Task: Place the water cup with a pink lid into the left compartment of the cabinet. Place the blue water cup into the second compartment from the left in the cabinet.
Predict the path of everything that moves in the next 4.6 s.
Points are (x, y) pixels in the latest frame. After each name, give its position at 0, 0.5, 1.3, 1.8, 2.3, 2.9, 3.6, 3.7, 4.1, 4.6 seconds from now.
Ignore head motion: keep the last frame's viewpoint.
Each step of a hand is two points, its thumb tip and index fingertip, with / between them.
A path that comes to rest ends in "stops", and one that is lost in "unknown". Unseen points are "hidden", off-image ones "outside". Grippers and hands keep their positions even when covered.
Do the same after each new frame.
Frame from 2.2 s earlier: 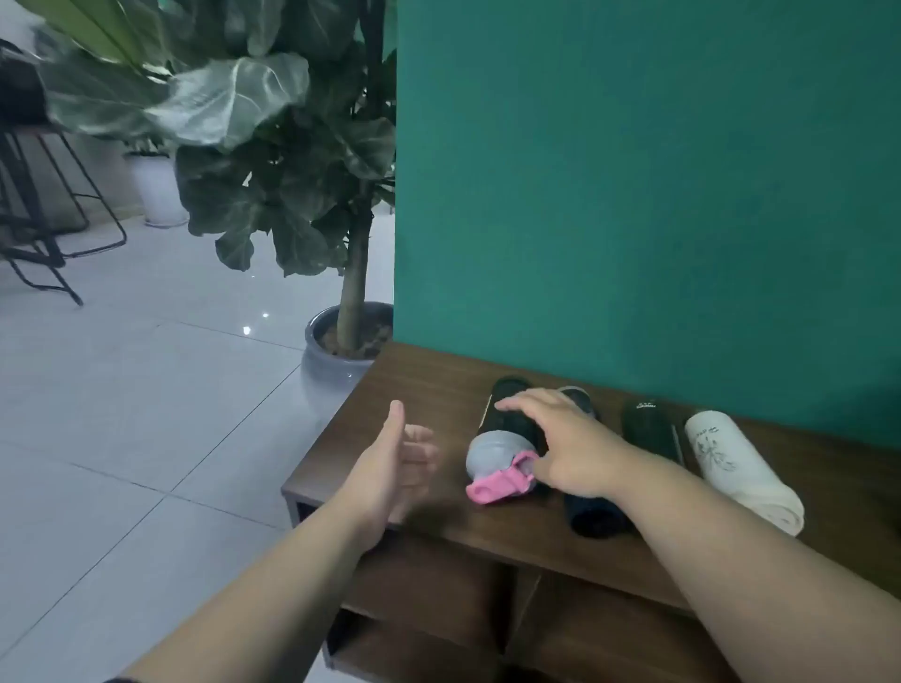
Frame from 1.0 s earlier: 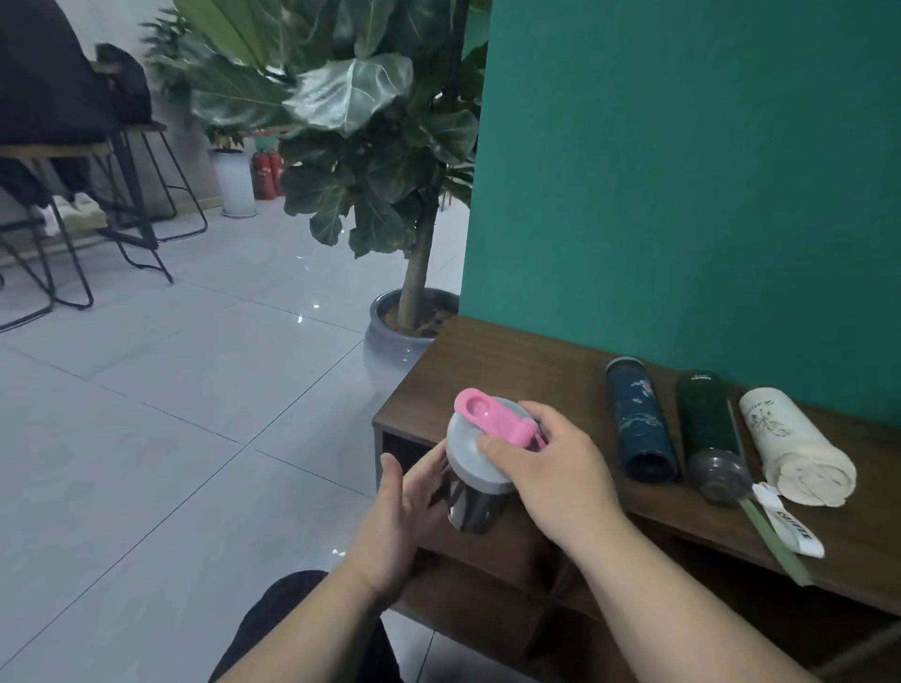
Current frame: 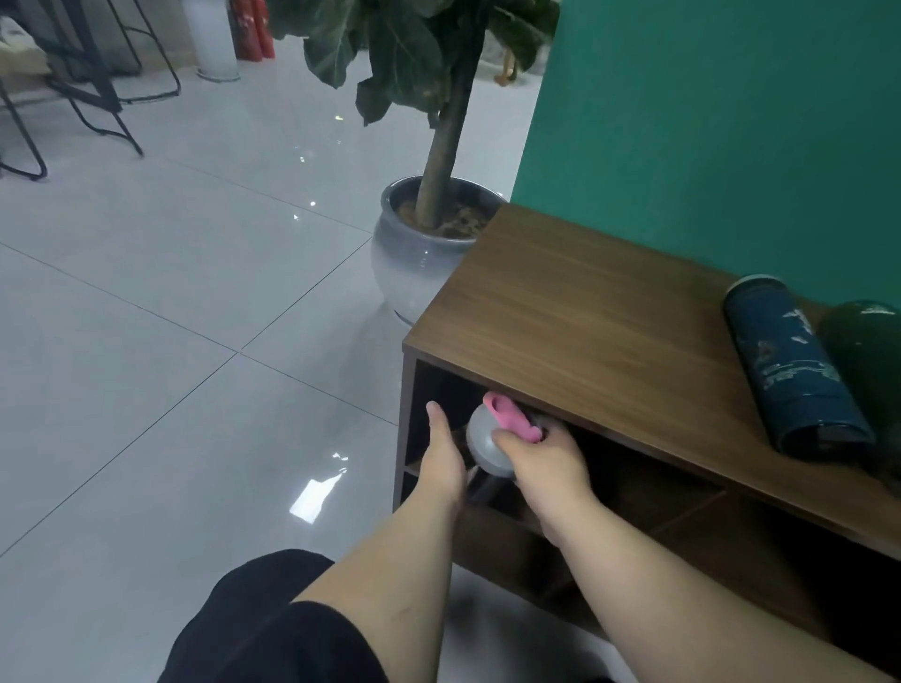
shaker cup with grey and pink lid: (496, 451) (483, 427) stops
blue patterned thermos cup: (791, 369) (791, 369) (791, 369) (797, 334) (786, 428) (602, 555) (569, 473) (569, 473) (572, 466) (575, 465)
left hand: (434, 395)/(471, 428) (426, 381)/(455, 399) (650, 474)/(680, 486) (726, 391)/(743, 407) (701, 431)/(672, 362) (539, 509)/(598, 523) (521, 444)/(558, 450) (523, 439)/(557, 443) (524, 434)/(556, 438) (535, 431)/(561, 433)
right hand: (495, 438)/(516, 424) (478, 408)/(492, 417) (797, 507)/(808, 454) (774, 413)/(839, 344) outside (610, 583)/(643, 484) (553, 457)/(586, 448) (554, 450)/(589, 440) (562, 458)/(597, 437) (565, 457)/(598, 441)

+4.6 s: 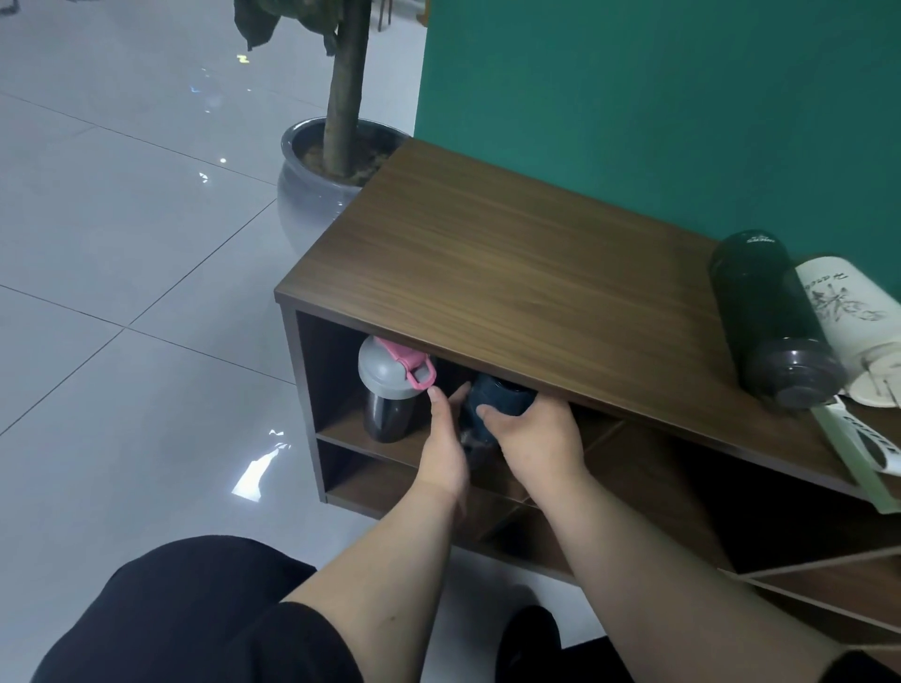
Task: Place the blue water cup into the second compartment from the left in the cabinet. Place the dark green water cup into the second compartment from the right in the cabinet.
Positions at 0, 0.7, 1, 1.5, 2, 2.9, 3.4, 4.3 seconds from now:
dark green bottle with strap: (773, 320) (773, 320) (773, 320) (778, 312) (738, 310) (726, 571) (667, 516) (635, 478)
left hand: (439, 381)/(474, 383) (436, 380)/(474, 382) (427, 408)/(471, 417) (629, 468)/(647, 481) (719, 358)/(754, 350) (658, 507)/(665, 532) (604, 470)/(622, 504) (623, 452)/(621, 457)
right hand: (475, 406)/(511, 387) (500, 475)/(520, 403) (499, 486)/(516, 432) (855, 366)/(895, 305) (793, 377)/(831, 324) (868, 631)/outside (725, 519)/(756, 482) (653, 463)/(687, 426)

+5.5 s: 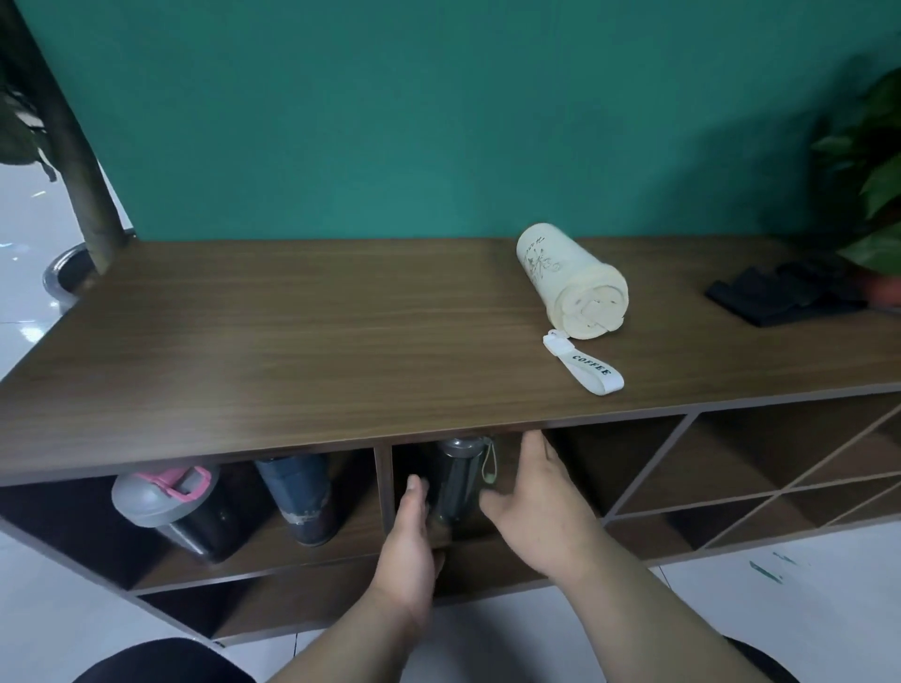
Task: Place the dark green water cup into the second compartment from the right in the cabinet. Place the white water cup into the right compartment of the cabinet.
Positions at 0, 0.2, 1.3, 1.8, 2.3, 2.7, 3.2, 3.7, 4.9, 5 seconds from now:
white coffee cup with strap: (572, 280) (572, 280) (567, 268) (593, 288) (713, 486) (604, 526) (572, 469) (559, 457) stops
left hand: (415, 473)/(431, 471) (434, 484)/(453, 488) (504, 283)/(528, 277) (512, 290)/(524, 269) (589, 523)/(590, 465) (532, 512)/(578, 535) (519, 461)/(549, 461) (515, 449)/(550, 443) (572, 493)/(573, 457) (571, 498)/(555, 444)
right hand: (484, 491)/(507, 434) (522, 494)/(518, 449) (538, 314)/(623, 249) (576, 316)/(645, 248) (745, 523)/(839, 399) (597, 518)/(645, 467) (556, 457)/(581, 439) (538, 437)/(563, 420) (603, 470)/(571, 416) (594, 463)/(566, 414)

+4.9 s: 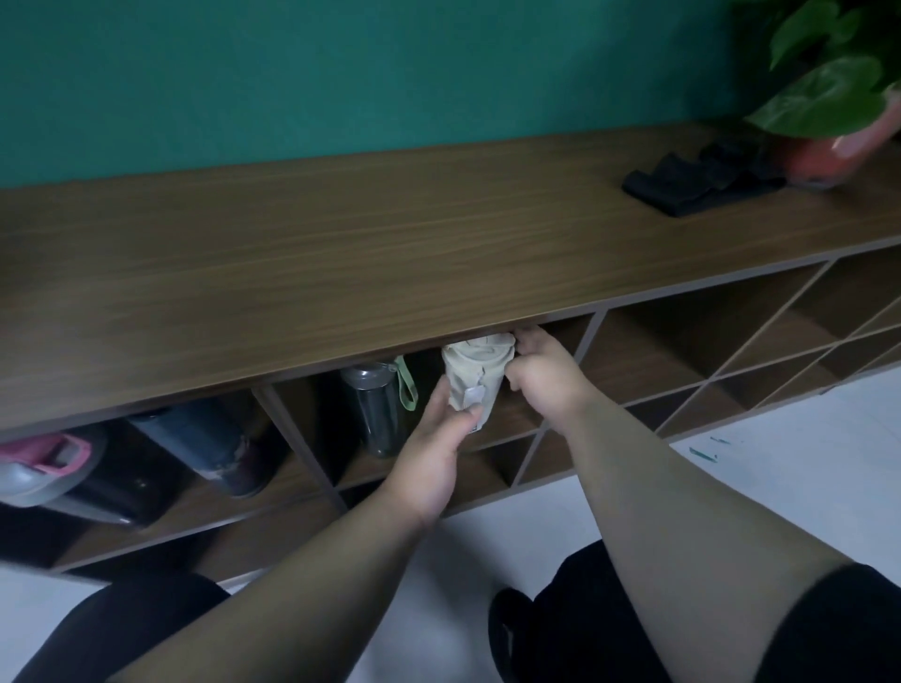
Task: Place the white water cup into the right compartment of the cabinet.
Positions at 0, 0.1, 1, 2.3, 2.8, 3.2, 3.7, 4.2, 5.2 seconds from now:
left hand: (480, 412)/(477, 376) (481, 417)/(465, 366) (483, 408)/(484, 341) (405, 442)/(398, 410) (373, 391)/(350, 372) (348, 380)/(350, 370) (324, 379)/(364, 376) (324, 379)/(354, 375) outside/(73, 456)
right hand: (515, 385)/(486, 337) (507, 380)/(480, 336) (498, 405)/(477, 351) (443, 429)/(429, 404) (392, 408)/(381, 389) (388, 426)/(371, 377) (372, 443)/(354, 367) (382, 446)/(371, 385) (216, 526)/(205, 451)

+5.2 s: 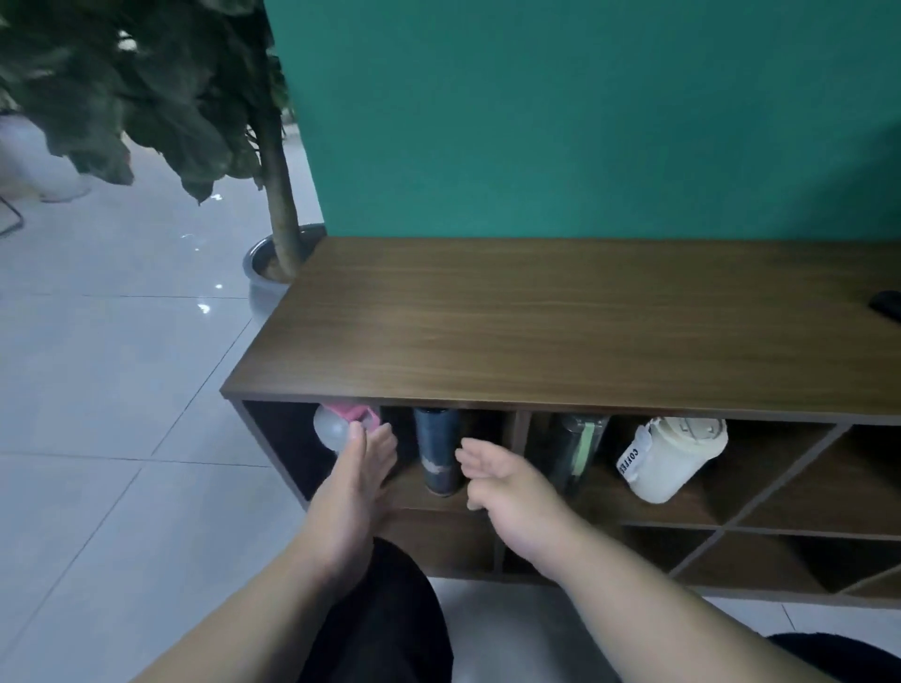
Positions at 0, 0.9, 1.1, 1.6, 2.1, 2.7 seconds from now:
left hand: (364, 414)/(397, 425) (290, 430)/(315, 432) (291, 426)/(321, 429) (294, 410)/(338, 430) (291, 393)/(331, 389) (294, 394)/(332, 389)
right hand: (478, 505)/(464, 447) (335, 442)/(339, 443) (337, 440)/(345, 439) (340, 463)/(333, 437) (333, 470)/(321, 428) (321, 476)/(341, 413)

